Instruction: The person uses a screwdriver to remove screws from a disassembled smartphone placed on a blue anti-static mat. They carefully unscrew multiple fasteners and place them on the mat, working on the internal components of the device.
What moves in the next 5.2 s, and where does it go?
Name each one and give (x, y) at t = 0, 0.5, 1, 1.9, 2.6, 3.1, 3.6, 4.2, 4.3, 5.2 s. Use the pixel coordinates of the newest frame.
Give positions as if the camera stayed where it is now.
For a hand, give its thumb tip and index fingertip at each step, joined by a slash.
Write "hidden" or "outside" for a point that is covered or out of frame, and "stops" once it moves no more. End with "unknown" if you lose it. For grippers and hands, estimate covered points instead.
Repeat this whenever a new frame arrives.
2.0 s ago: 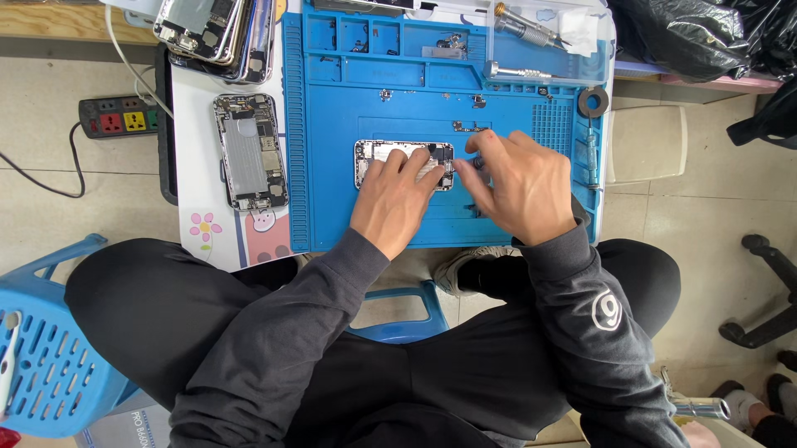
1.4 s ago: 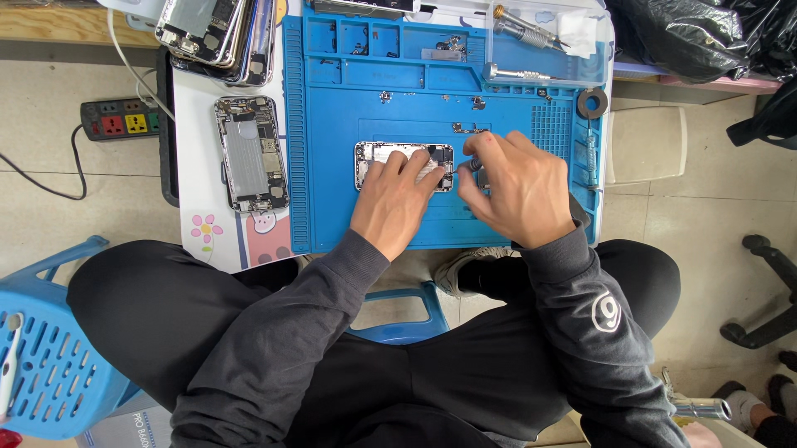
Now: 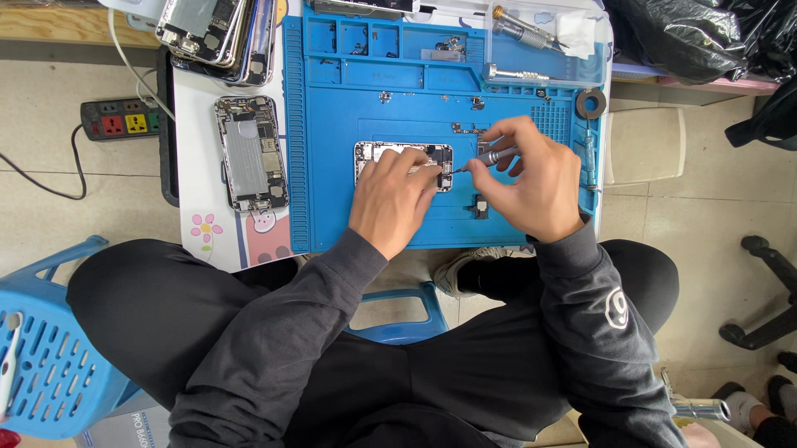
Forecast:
silver precision screwdriver: (491, 158) (495, 157) (494, 158) (506, 151) (501, 154) stops
left hand: (431, 186)/(436, 176) (441, 181)/(438, 181) (441, 181)/(441, 181) (443, 196)/(440, 202) (435, 222)/(433, 228) (443, 220)/(432, 223) (448, 218)/(443, 219) (442, 211)/(429, 223) stops
right hand: (476, 161)/(489, 140) (478, 157)/(492, 136) (478, 158)/(492, 137) (491, 151)/(507, 131) (491, 155)/(504, 133) stops

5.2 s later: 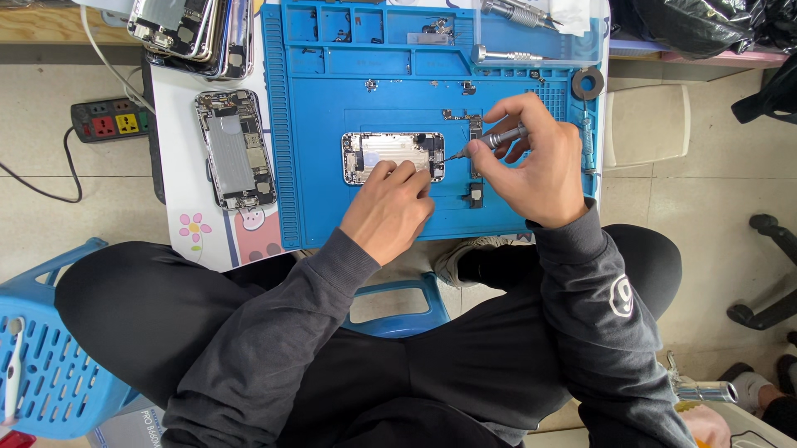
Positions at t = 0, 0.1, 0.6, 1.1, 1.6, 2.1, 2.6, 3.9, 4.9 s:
silver precision screwdriver: (488, 143) (488, 143) (490, 142) (489, 142) (488, 143) (487, 142) (489, 138) (468, 141) (460, 142)
left hand: (430, 205)/(417, 215) (428, 204)/(417, 214) (421, 209)/(414, 209) (432, 215)/(423, 211) (426, 205)/(422, 208) (425, 205)/(417, 207) (413, 183)/(409, 187) (429, 187)/(427, 163) (421, 180)/(429, 162)
right hand: (478, 141)/(488, 120) (477, 141)/(489, 120) (480, 141)/(492, 120) (478, 141)/(488, 120) (476, 142)/(487, 121) (476, 141)/(487, 120) (478, 137)/(493, 111) (453, 138)/(459, 117) (454, 137)/(453, 134)

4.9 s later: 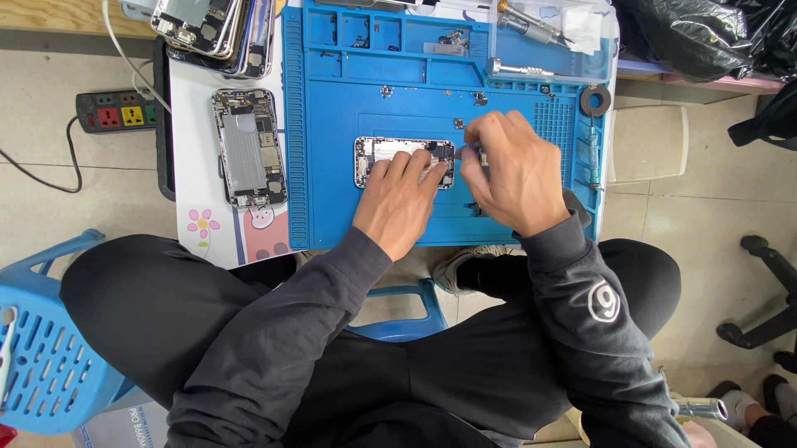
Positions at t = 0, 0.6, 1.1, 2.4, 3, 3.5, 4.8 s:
silver precision screwdriver: (474, 151) (476, 152) (477, 153) (479, 150) (490, 146) (481, 150) (463, 183)
left hand: (433, 186)/(441, 169) (428, 188)/(441, 169) (427, 188)/(442, 169) (424, 189)/(440, 170) (431, 185)/(438, 171) (433, 186)/(440, 170) (421, 192)/(419, 185)
right hand: (469, 146)/(468, 142) (469, 142)/(465, 137) (477, 141)/(465, 134) (465, 155)/(472, 134) (479, 149)/(491, 128) (471, 153)/(480, 131) (455, 192)/(453, 172)

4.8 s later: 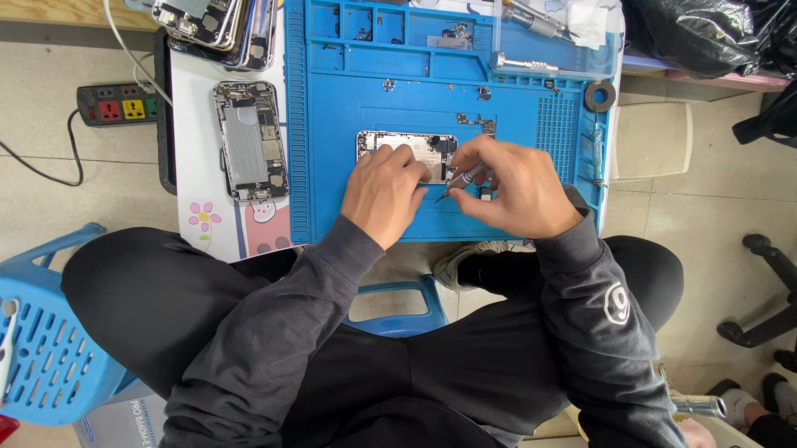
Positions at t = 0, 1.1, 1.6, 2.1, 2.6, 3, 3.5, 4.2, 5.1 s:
silver precision screwdriver: (466, 178) (462, 179) (462, 179) (465, 177) (461, 175) (465, 174) (466, 173) (495, 157) (494, 155)
left hand: (423, 187)/(421, 180) (424, 196)/(426, 182) (429, 198)/(427, 182) (427, 197)/(427, 183) (425, 199)/(429, 181) (426, 203)/(431, 183) (429, 201)/(431, 182) stops
right hand: (457, 187)/(455, 166) (453, 191)/(450, 171) (454, 189)/(452, 169) (458, 186)/(456, 168) (452, 183)/(453, 163) (452, 179)/(459, 164) (446, 177)/(461, 173) (484, 149)/(498, 148) (486, 150)/(497, 150)

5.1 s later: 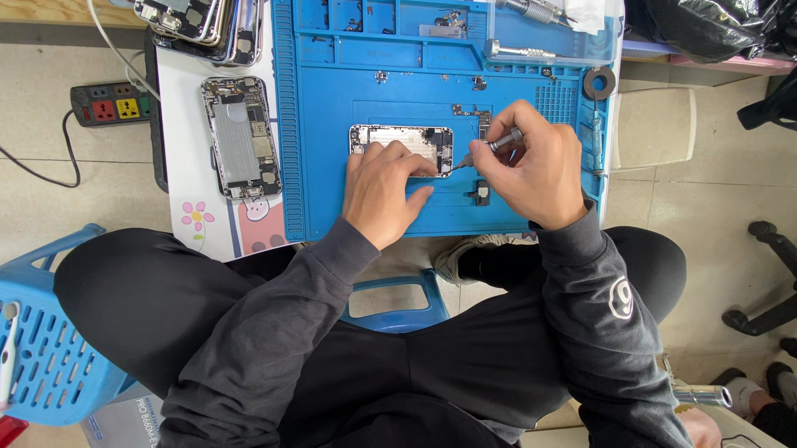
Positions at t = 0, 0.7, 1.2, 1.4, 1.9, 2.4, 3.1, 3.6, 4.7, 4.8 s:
silver precision screwdriver: (489, 148) (488, 152) (470, 158) (471, 159) (464, 167) (471, 165) (482, 156) stops
left hand: (426, 190)/(432, 176) (424, 180)/(423, 180) (421, 171)/(421, 172) (422, 172)/(420, 174) (422, 189)/(415, 189) (429, 195)/(418, 194) (425, 201)/(425, 196) (427, 191)/(422, 194) stops
right hand: (481, 142)/(492, 142) (476, 149)/(487, 147) (457, 155)/(467, 154) (455, 155)/(466, 155) (452, 165)/(463, 163) (459, 161)/(471, 159) (473, 153)/(484, 151) stops

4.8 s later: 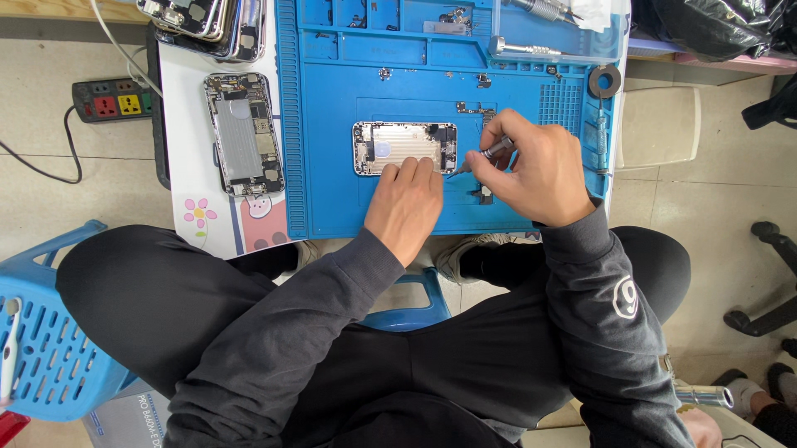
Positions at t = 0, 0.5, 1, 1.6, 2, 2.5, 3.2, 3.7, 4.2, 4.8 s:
silver precision screwdriver: (484, 154) (486, 155) (486, 155) (493, 136) (483, 142) (474, 139) (471, 144) (468, 147) (476, 143) (481, 143)
left hand: (426, 185)/(424, 189) (422, 187)/(421, 192) (427, 188)/(424, 193) (437, 172)/(438, 159) (442, 172)/(440, 153) stops
right hand: (475, 149)/(486, 147) (474, 151)/(486, 149) (474, 150)/(486, 147) (483, 133)/(493, 121) (472, 138)/(482, 128) (464, 128)/(471, 129) (476, 136)/(469, 127) (479, 132)/(466, 128) (467, 146)/(469, 129) (470, 144)/(476, 129)

